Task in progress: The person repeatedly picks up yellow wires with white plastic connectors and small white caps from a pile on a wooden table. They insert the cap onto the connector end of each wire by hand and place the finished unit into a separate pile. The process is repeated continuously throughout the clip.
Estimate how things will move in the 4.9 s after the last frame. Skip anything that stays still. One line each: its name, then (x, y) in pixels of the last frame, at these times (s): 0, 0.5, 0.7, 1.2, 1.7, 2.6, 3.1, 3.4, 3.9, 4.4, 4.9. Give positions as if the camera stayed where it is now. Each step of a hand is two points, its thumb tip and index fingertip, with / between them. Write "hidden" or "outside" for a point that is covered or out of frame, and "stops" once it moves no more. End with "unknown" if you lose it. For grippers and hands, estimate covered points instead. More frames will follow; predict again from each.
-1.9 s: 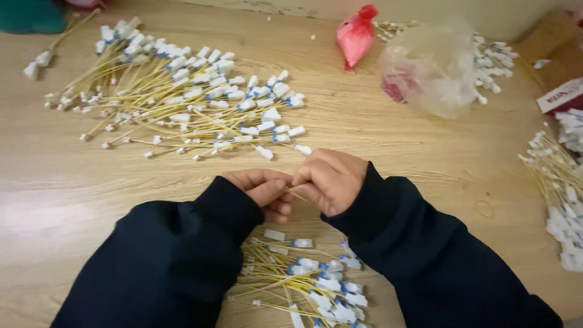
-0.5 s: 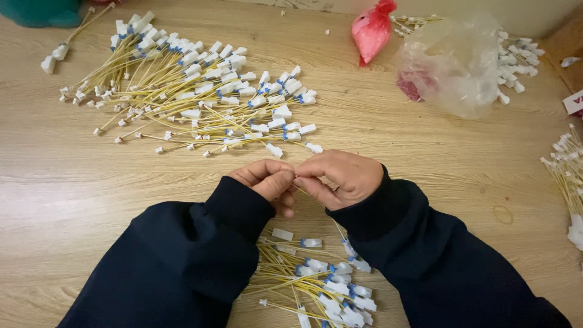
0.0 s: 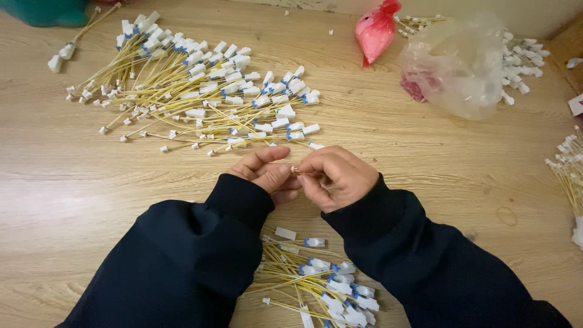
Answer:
yellow wire with white connectors: (323, 182) (320, 181) (320, 183) (327, 186) (331, 179) (332, 179) (327, 174) (256, 126) (252, 120) (268, 133) (268, 133)
yellow wire with white connectors: (271, 229) (271, 229) (271, 229) (271, 229) (271, 229) (271, 229) (271, 229) (271, 229) (255, 226) (265, 218) (311, 174)
left hand: (289, 168)/(286, 154) (291, 168)/(294, 172) (291, 170)/(292, 173) (294, 173)/(295, 177) (298, 171)/(300, 174) (297, 173)/(301, 173) (295, 163)/(295, 169) (212, 115)/(213, 121) (214, 117)/(219, 122) (211, 117)/(199, 106) (254, 139)/(261, 138)
right hand: (301, 174)/(299, 169) (304, 173)/(303, 170) (303, 175)/(300, 174) (303, 177)/(298, 173) (309, 176)/(306, 168) (306, 173)/(302, 165) (311, 168)/(305, 158) (307, 183)/(298, 177) (279, 238)/(282, 226) (297, 220)/(297, 205) (363, 181)/(362, 169)

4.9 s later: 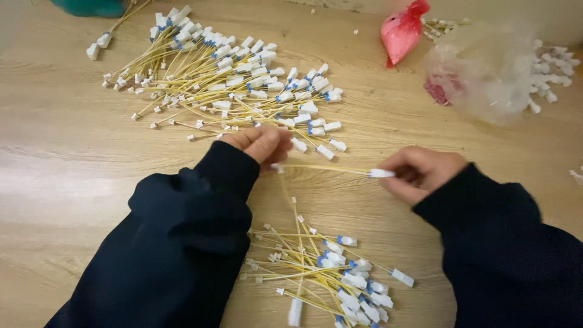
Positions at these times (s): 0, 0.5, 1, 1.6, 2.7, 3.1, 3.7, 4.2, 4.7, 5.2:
yellow wire with white connectors: (333, 169) (359, 163) (357, 166) (360, 165) (342, 184) (347, 187) (332, 178) (336, 184) (334, 183) (331, 182)
left hand: (280, 133)/(286, 132) (295, 167)/(301, 144) (295, 155)/(300, 147) (292, 153)/(294, 147) (294, 165)/(296, 157) (301, 170)/(303, 161) (324, 167)/(321, 162) (318, 168)/(319, 168) (313, 162)/(314, 166) (313, 163)/(314, 160)
right hand: (383, 181)/(383, 168) (403, 181)/(405, 177) (402, 186)/(404, 182) (414, 189)/(416, 179) (399, 163)/(394, 160) (391, 161)/(395, 160) (325, 156)/(323, 162) (321, 154)/(320, 157) (321, 157)/(315, 153) (319, 162)/(318, 155)

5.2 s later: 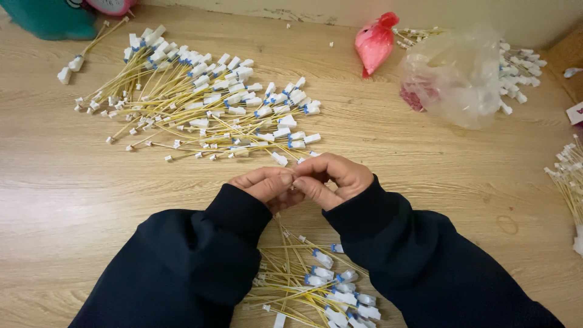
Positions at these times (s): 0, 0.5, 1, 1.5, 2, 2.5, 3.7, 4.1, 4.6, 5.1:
yellow wire with white connectors: (308, 198) (314, 201) (309, 188) (319, 184) (319, 189) (320, 192) (324, 190) (324, 188) (325, 190) (325, 183)
left hand: (292, 177)/(294, 174) (300, 188)/(299, 183) (282, 171)/(281, 162) (286, 176)/(291, 173) (288, 173)/(290, 181) stops
right hand: (297, 177)/(296, 170) (300, 181)/(294, 177) (313, 182)/(303, 173) (301, 181)/(299, 176) (297, 181)/(296, 177) (299, 188)/(295, 183) (305, 185)/(296, 178) (304, 185)/(299, 178) (303, 187)/(297, 179) (304, 182)/(299, 172)

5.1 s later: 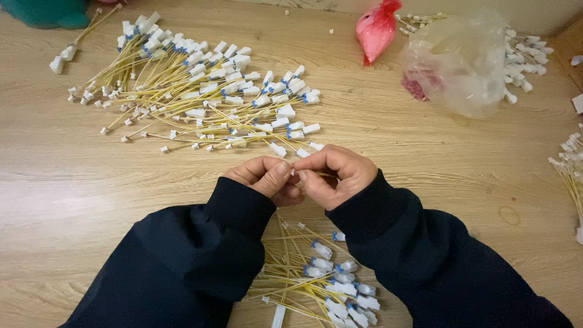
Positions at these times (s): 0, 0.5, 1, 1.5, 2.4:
yellow wire with white connectors: (323, 175) (326, 179) (325, 177) (213, 113) (230, 105)
left hand: (288, 166)/(291, 173) (291, 167)/(294, 173) (296, 169)/(298, 171) (166, 98)/(160, 107) (307, 307)/(297, 243)
right hand: (302, 173)/(297, 164) (300, 175)/(296, 166) (300, 175)/(296, 164) (336, 226)/(334, 221) (373, 213)/(374, 212)

